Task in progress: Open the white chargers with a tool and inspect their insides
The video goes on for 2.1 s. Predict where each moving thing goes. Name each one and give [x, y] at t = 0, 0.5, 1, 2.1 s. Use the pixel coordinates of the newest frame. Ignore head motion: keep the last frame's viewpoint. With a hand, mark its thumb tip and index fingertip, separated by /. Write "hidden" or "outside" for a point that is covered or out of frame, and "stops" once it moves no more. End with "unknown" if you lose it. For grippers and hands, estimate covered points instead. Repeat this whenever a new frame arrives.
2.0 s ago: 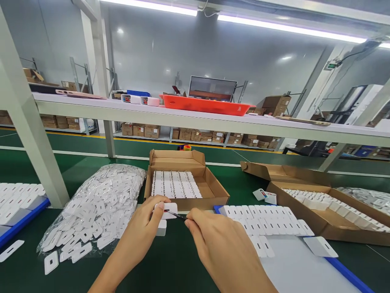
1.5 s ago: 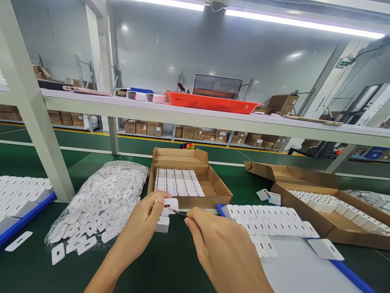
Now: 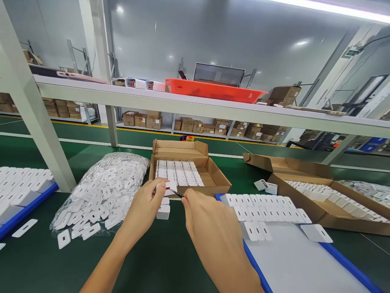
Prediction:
white USB charger: [169, 188] [167, 186] [170, 203] [188, 244]
left hand: [163, 180]/[172, 187] [161, 180]/[162, 191] [164, 193]/[171, 189] [183, 271]/[188, 238]
right hand: [195, 204]/[190, 212] [185, 198]/[179, 197] unknown

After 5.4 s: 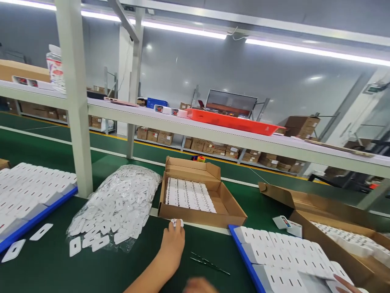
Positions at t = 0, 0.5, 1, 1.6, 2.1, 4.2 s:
white USB charger: hidden [168, 191] [186, 200] [193, 202] [198, 208] [182, 195]
left hand: [177, 245]/[184, 230] [172, 200]/[170, 189] [190, 212]/[180, 195] [202, 217]/[195, 196] [206, 224]/[203, 198] [112, 229]/[123, 216]

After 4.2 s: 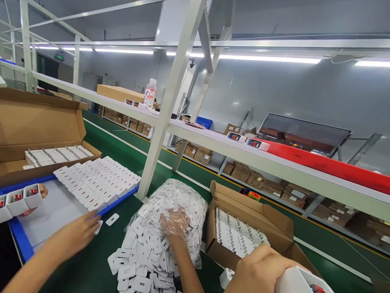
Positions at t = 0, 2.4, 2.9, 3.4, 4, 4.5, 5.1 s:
white USB charger: [302, 282] hidden outside outside outside outside outside
clear bag of white cover plates: [165, 232] [162, 246] stops

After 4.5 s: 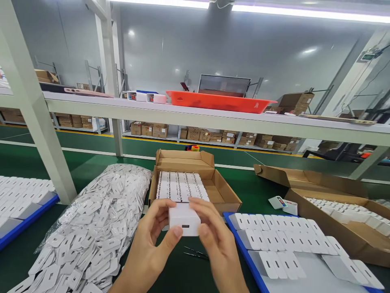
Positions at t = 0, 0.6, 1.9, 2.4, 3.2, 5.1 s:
white USB charger: [184, 220] [172, 237] [163, 259] [156, 250] [168, 282] [323, 291]
black tweezers: [197, 254] [201, 233] [173, 270] [183, 257] hidden outside
white slotted cover plate: [185, 225] [179, 240] [168, 266] [154, 250] outside hidden
left hand: [183, 219]/[176, 207] [171, 233]/[162, 220] [162, 264]/[158, 250] [151, 246]/[145, 240] [160, 285]/[152, 262] unknown
right hand: [201, 215]/[190, 201] [201, 235]/[197, 239] [186, 277]/[178, 282] [186, 260]/[183, 261] [169, 289]/[166, 259] [316, 284]/[306, 271]

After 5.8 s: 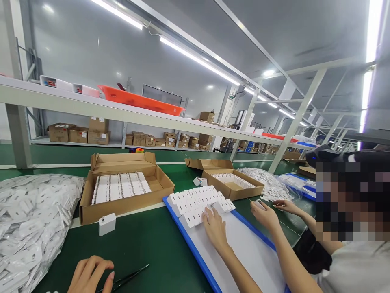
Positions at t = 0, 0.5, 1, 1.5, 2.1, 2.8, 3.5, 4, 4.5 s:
white USB charger: [207, 213] [204, 205] stops
white USB charger: [107, 224] [106, 222] [81, 248] [58, 246] [90, 254] [95, 252] [92, 256] [97, 246] [99, 244]
white slotted cover plate: hidden hidden hidden hidden [91, 254] [99, 242] [94, 250] [99, 243] [101, 246]
right hand: [206, 214]/[206, 207] [110, 235]/[110, 206] [94, 224]/[78, 247] [82, 261]/[75, 270] [99, 252]/[89, 252] [107, 241]/[97, 247] [103, 248]/[94, 255] [105, 248]/[96, 248] [108, 238]/[106, 229]

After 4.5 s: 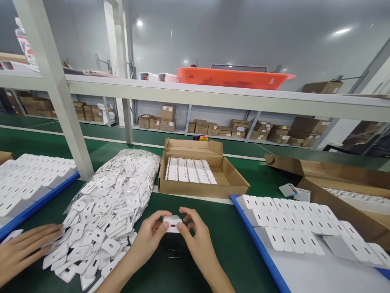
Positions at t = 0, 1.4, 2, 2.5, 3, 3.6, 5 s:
white USB charger: [172, 225] [172, 225] [171, 225] [167, 221] [177, 234] [179, 240] [337, 262]
black tweezers: [186, 255] [185, 239] [182, 235] [185, 233] [191, 238] [199, 246] [199, 246]
white slotted cover plate: [172, 226] [174, 226] [172, 225] [168, 221] [177, 239] hidden hidden
left hand: [171, 220]/[173, 217] [171, 219]/[172, 221] [171, 220]/[171, 221] [168, 216]/[167, 218] [175, 233]/[173, 222] [177, 232]/[168, 226] [176, 236]/[176, 239]
right hand: [178, 222]/[176, 213] [193, 242]/[190, 250] [191, 237]/[189, 248] [192, 234]/[191, 244] [182, 236]/[177, 222] [184, 245]/[174, 236] [329, 255]/[326, 259]

